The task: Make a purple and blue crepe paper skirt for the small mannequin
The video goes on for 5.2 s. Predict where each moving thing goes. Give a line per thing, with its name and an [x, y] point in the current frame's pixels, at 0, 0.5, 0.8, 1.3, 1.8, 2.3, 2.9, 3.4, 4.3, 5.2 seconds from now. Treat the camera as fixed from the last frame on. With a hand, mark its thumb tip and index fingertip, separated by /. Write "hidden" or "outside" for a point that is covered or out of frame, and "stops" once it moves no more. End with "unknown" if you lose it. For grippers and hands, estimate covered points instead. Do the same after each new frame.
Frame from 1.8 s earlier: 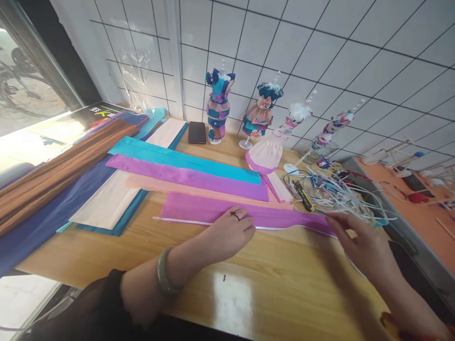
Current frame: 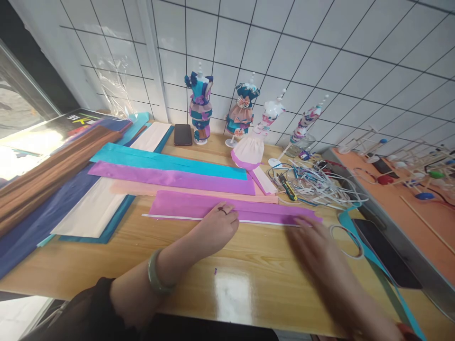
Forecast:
purple crepe paper strip with taped edge: [236, 208] [234, 208] [235, 209] [240, 213] [236, 215] [224, 212] [220, 215] [218, 210] [225, 215] [228, 214]
white tape backing strip: [243, 222] [242, 221] [243, 222] [242, 224] [201, 221] [201, 221] [219, 225] [224, 228] [189, 222] [177, 194]
left hand: [233, 226]/[235, 224] [232, 227]/[236, 224] [232, 227]/[235, 224] [233, 230]/[233, 225] [177, 194]/[178, 195] [142, 173]/[150, 169] [141, 174]/[150, 170] [143, 175]/[151, 172] [172, 205]/[171, 201] [167, 197]/[171, 200]
right hand: [296, 235]/[290, 220] [297, 246]/[294, 225] [312, 243]/[313, 227] unknown

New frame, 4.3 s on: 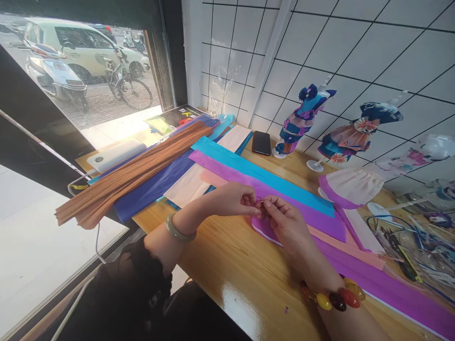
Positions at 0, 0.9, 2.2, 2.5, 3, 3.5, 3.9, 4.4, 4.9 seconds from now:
purple crepe paper strip with taped edge: [334, 258] [334, 257] [329, 256] [328, 257] [330, 258] [330, 258] [329, 258] [328, 256] [325, 255]
white tape backing strip: [267, 237] [260, 202] [249, 214] [248, 215] [247, 214] [247, 216] [247, 214] [245, 208] [237, 212]
left hand: [260, 214]/[255, 208] [252, 202]/[253, 206] [255, 202]/[246, 207] [252, 204]/[246, 209] [253, 203]/[246, 206] [249, 206]/[244, 213] [246, 204]/[245, 211] [244, 194]/[241, 205] [236, 207]/[234, 202]
right hand: [266, 201]/[262, 203] [261, 203]/[260, 213] [254, 208]/[246, 208] [252, 209]/[246, 213] [252, 208]/[247, 213] [254, 207]/[253, 217] [252, 209]/[250, 216] [249, 211]/[246, 220] [243, 217]/[238, 223]

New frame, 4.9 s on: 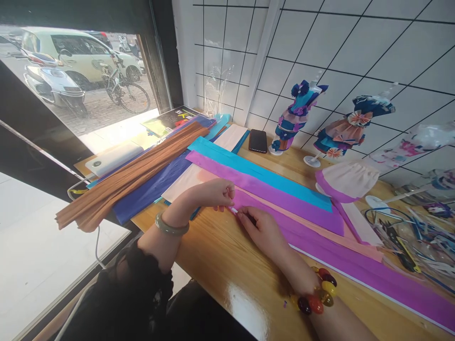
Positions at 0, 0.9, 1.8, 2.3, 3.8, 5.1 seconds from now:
purple crepe paper strip with taped edge: [320, 248] [317, 239] [322, 249] [324, 247] [315, 243] [318, 244]
white tape backing strip: [235, 210] [265, 232] [338, 280] [346, 287] [311, 280] [303, 272]
left hand: [233, 205]/[231, 201] [225, 206]/[228, 206] [228, 205]/[228, 207] [228, 205]/[220, 200] [227, 204]/[217, 198] [221, 206]/[219, 195]
right hand: [240, 214]/[236, 221] [281, 237]/[279, 246] [403, 337]/outside outside [301, 255]/[289, 244] [306, 254]/[292, 248]

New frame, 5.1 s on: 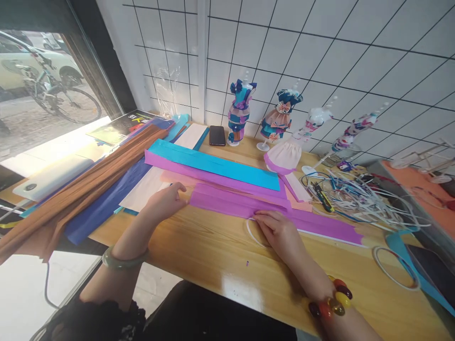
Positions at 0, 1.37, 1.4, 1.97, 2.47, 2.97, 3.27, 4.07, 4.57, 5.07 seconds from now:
purple crepe paper strip with taped edge: [269, 211] [269, 211] [268, 211] [266, 211] [266, 211] [266, 211] [266, 211] [266, 211] [266, 211] [277, 221]
narrow blue crepe paper strip: [419, 279] [419, 279] [419, 279] outside outside hidden hidden [230, 276] [230, 266] [235, 267]
white tape backing strip: [251, 233] [269, 248] [269, 248] [269, 248] [269, 248] [269, 248] [269, 248] [259, 228] [285, 244] [296, 237]
left hand: [187, 201]/[186, 192] [190, 200]/[186, 195] [190, 200]/[186, 195] [190, 195]/[186, 193] [209, 188]/[207, 183] [310, 269]/[326, 256] [263, 246]/[272, 248] [216, 250]/[219, 256] [230, 239]/[229, 244] [229, 240]/[227, 245]
right hand: [260, 222]/[251, 220] [380, 268]/[377, 258] [394, 274]/[392, 264] outside outside [339, 248]/[328, 238] [312, 228]/[309, 218] [257, 247]/[247, 239] [297, 246]/[289, 239] [311, 248]/[303, 241]

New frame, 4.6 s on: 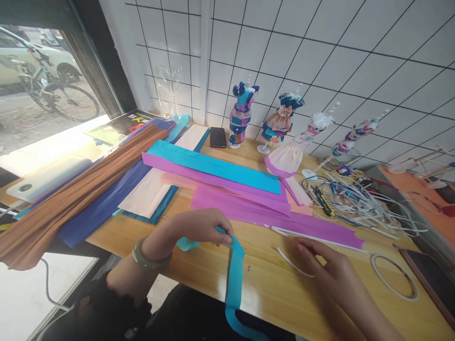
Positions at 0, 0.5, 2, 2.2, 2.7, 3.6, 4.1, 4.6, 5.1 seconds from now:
purple crepe paper strip with taped edge: [270, 216] [279, 226] [253, 220] [252, 217] [252, 217] [265, 215] [272, 218] [268, 219] [268, 219]
narrow blue crepe paper strip: [235, 275] [239, 277] [217, 283] [210, 275] [254, 242] [247, 240] [257, 240] [252, 242] [257, 238]
white tape backing strip: [286, 248] [297, 242] [280, 219] stops
left hand: [232, 244]/[231, 249] [231, 245]/[229, 250] [225, 260]/[220, 263] [219, 247]/[215, 255] [209, 230]/[216, 222] [208, 214]/[207, 210] [199, 219]/[207, 216] [184, 218]/[182, 221] [189, 216]/[191, 218]
right hand: [298, 251]/[290, 243] [312, 253]/[304, 245] [198, 197]/[199, 200] [200, 215]/[202, 237] [254, 238]/[261, 251] [244, 239]/[248, 251] [257, 236]/[258, 246] [254, 239]/[253, 243] [263, 240]/[259, 238]

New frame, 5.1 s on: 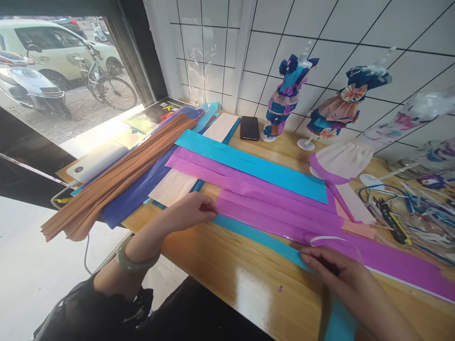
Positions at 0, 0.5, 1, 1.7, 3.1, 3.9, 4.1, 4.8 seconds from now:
narrow blue crepe paper strip: [299, 259] [296, 262] [298, 259] [300, 252] [304, 247] stops
left hand: [216, 216]/[217, 217] [217, 219]/[214, 220] [216, 214]/[213, 216] [214, 212]/[217, 203] stops
right hand: [302, 258]/[295, 253] [300, 262]/[294, 256] [301, 257]/[295, 252] [307, 255]/[303, 247] [306, 244]/[313, 244] [305, 243]/[313, 244] stops

